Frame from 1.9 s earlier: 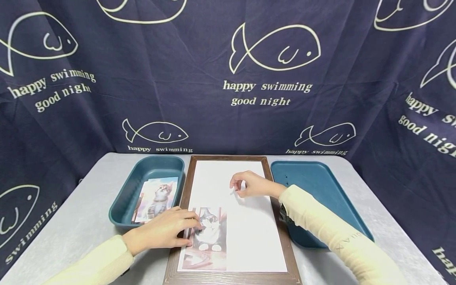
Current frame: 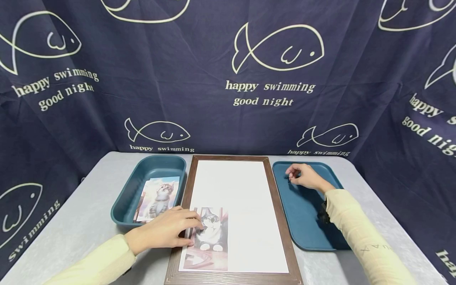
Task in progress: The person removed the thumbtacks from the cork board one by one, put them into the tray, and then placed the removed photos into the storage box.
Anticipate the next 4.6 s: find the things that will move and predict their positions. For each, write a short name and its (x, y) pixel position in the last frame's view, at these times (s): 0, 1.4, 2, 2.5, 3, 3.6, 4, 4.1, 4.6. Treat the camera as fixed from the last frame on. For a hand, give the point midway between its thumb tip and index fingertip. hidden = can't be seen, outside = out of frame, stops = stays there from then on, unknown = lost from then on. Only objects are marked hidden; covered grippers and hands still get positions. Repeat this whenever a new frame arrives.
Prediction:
right hand: (294, 178) (298, 179) (287, 175) (274, 177) (262, 182) (247, 192) (238, 200) (236, 201) (229, 208)

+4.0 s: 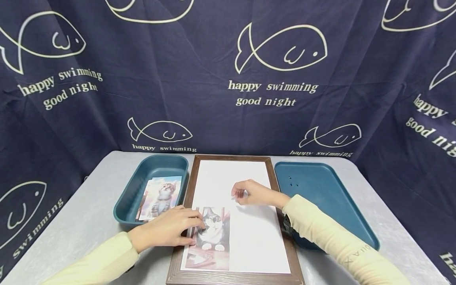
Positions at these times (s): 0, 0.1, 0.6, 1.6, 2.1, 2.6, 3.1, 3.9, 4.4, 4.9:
gray and white cat photo: (208, 237) (208, 237) (208, 237) (208, 237) (208, 236) (208, 235) (212, 230) (214, 219) (215, 208) (211, 192)
left hand: (204, 237) (204, 237) (204, 237) (205, 236) (205, 230) (199, 212) (186, 194) (160, 178) (144, 173) (132, 176)
right hand: (240, 200) (238, 201) (231, 208) (227, 212) (227, 212) (228, 212) (227, 206) (230, 192) (231, 183) (228, 171)

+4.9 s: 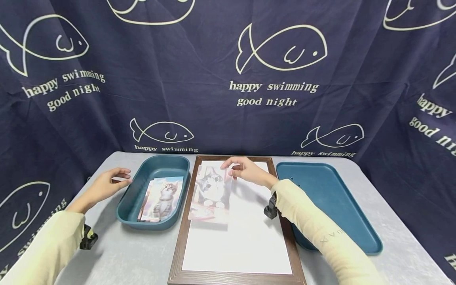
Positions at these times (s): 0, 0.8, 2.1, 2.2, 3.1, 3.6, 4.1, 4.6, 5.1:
gray and white cat photo: (212, 192) (191, 183) (159, 188) (158, 189) (160, 194) stops
right hand: (229, 172) (210, 163) (180, 167) (179, 168) (180, 171) (180, 172) (177, 170) (185, 170) unknown

